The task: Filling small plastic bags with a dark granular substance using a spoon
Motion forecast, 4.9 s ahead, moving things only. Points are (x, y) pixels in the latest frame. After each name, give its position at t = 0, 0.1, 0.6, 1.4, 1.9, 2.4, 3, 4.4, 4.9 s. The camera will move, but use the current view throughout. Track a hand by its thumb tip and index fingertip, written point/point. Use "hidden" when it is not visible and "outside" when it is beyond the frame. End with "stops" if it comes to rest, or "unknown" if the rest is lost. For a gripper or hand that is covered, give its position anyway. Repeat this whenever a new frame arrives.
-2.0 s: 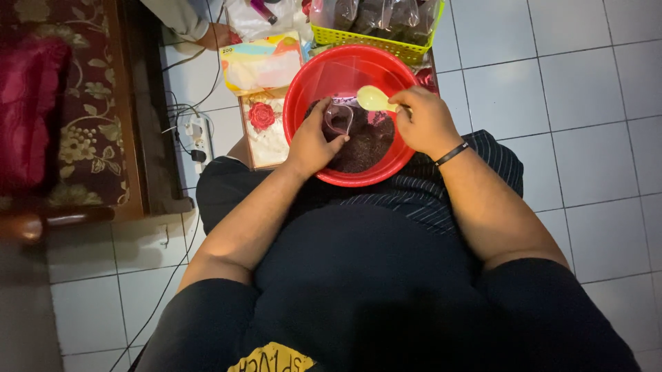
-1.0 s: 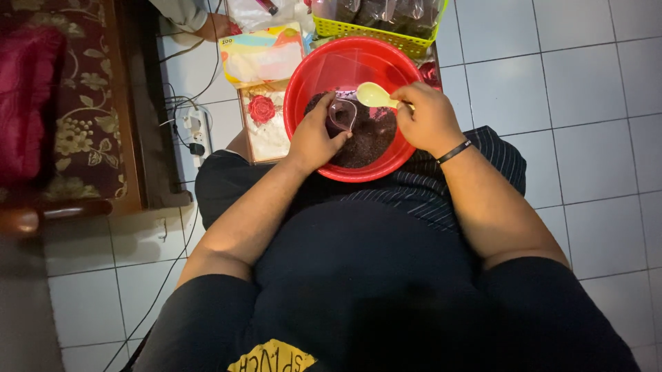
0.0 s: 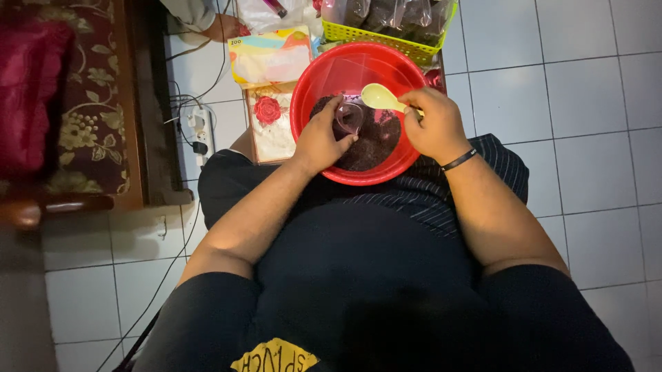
pale yellow plastic spoon: (386, 99) (388, 106) (372, 148) (387, 119) (379, 126) (389, 106) (375, 140) (385, 124) (388, 105)
right hand: (407, 108)/(400, 99) (406, 113)/(400, 103) (379, 145)/(373, 137) (400, 119)/(394, 112) (395, 124)/(388, 118) (404, 111)/(398, 103) (389, 134)/(381, 129) (403, 127)/(393, 119) (403, 115)/(397, 110)

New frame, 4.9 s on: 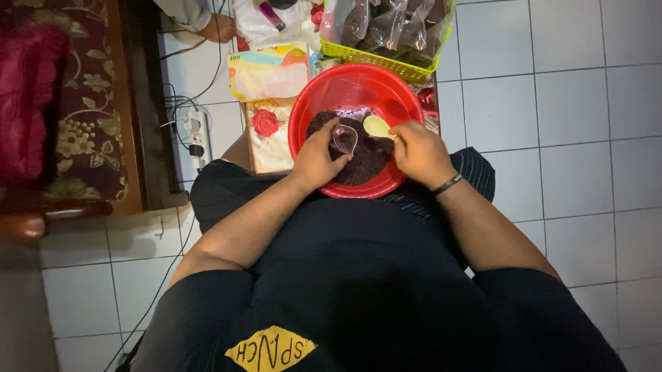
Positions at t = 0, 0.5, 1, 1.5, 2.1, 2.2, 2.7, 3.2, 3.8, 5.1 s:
pale yellow plastic spoon: (383, 129) (362, 168) (393, 132) (378, 144) (381, 148) (388, 136) (383, 145) (374, 162) (380, 149) (371, 161)
right hand: (396, 139)/(391, 134) (370, 171)/(367, 170) (412, 136)/(406, 130) (390, 152)/(385, 148) (399, 151)/(392, 144) (406, 141)/(400, 133) (391, 153)/(391, 151) (388, 159)/(381, 155) (391, 152)/(387, 149) (378, 167)/(377, 164)

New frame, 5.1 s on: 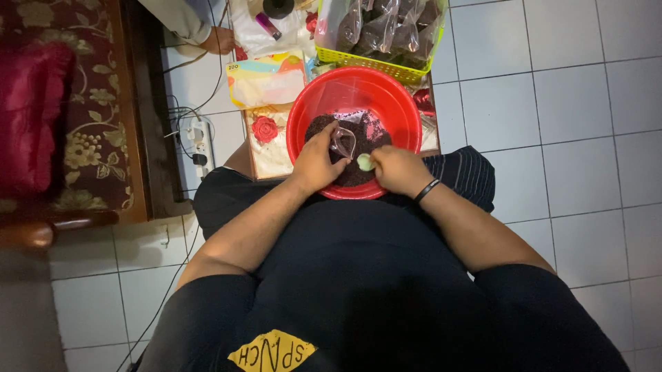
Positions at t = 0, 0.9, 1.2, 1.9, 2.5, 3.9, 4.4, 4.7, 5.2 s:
pale yellow plastic spoon: (369, 162) (382, 137) (369, 162) (383, 133) (361, 156) hidden hidden hidden hidden
small clear plastic bag of dark granules: (342, 144) (342, 143) (343, 142) (341, 143) (340, 141) (345, 181) (350, 166) (347, 158) (345, 156)
left hand: (348, 164)/(336, 122) (348, 163)/(335, 121) (350, 164)/(335, 121) (347, 163)/(335, 122) (343, 146)/(336, 145) (365, 198)/(351, 175) (351, 164)/(349, 157) (344, 154)/(342, 151) (350, 150)/(351, 150)
right hand: (376, 168)/(376, 165) (396, 141)/(390, 134) (376, 165)/(374, 164) (398, 138)/(394, 132) (368, 165)/(369, 154) (356, 172)/(356, 169) (356, 160)/(355, 155) (349, 162)/(350, 160) (347, 161)/(347, 160)

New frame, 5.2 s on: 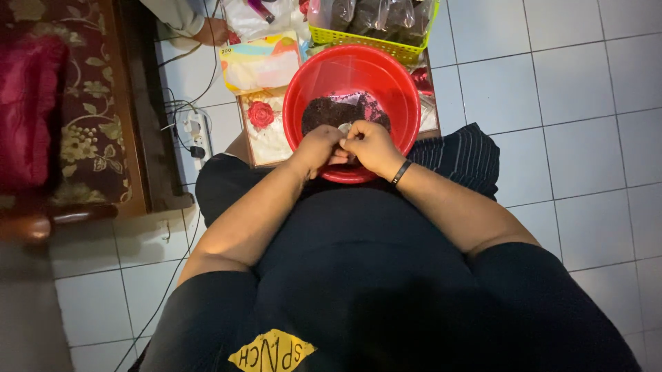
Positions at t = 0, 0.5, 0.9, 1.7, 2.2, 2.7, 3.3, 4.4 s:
small clear plastic bag of dark granules: (344, 139) (348, 137) (353, 135) (349, 129) (353, 133) (355, 135) (358, 126) (340, 115)
left hand: (349, 134)/(350, 135) (343, 132)/(342, 130) (355, 142)/(345, 131) (341, 132)/(342, 121) (354, 143)/(351, 133) (351, 146)/(348, 141) (355, 144)/(354, 127) (328, 121)/(331, 121)
right hand: (346, 144)/(346, 143) (353, 139)/(353, 137) (360, 126)/(358, 128) (355, 128)/(357, 130) (354, 130)/(357, 112) (364, 131)/(361, 113) (366, 126)/(370, 109) (367, 145)/(371, 146)

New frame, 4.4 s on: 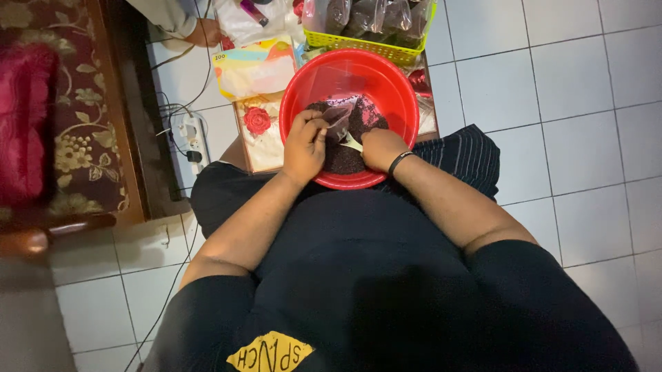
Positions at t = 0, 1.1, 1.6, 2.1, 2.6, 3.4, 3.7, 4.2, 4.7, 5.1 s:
pale yellow plastic spoon: hidden (372, 132) (351, 115) (363, 143) (381, 113) (365, 139) (355, 150) (370, 104) (373, 128) (356, 155)
right hand: (364, 149)/(368, 149) (389, 138)/(386, 130) (373, 126)/(365, 114) (374, 154)/(377, 147) (401, 120)/(399, 111) (378, 148)/(377, 141) (371, 153)/(369, 146) (393, 118)/(387, 103) (387, 136)/(383, 131) (369, 157)/(368, 153)

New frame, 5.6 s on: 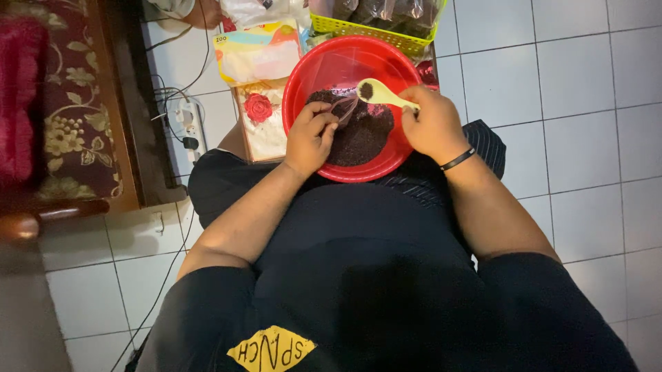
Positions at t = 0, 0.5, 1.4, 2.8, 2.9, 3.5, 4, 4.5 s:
pale yellow plastic spoon: (384, 95) (381, 116) (392, 100) (390, 107) (388, 99) (375, 126) (370, 130) (377, 94)
right hand: (405, 109)/(402, 95) (395, 126)/(393, 118) (415, 110)/(414, 98) (410, 116)/(410, 104) (409, 110)/(408, 97) (387, 135)/(386, 129) (390, 136)/(385, 126) (402, 107)/(396, 94)

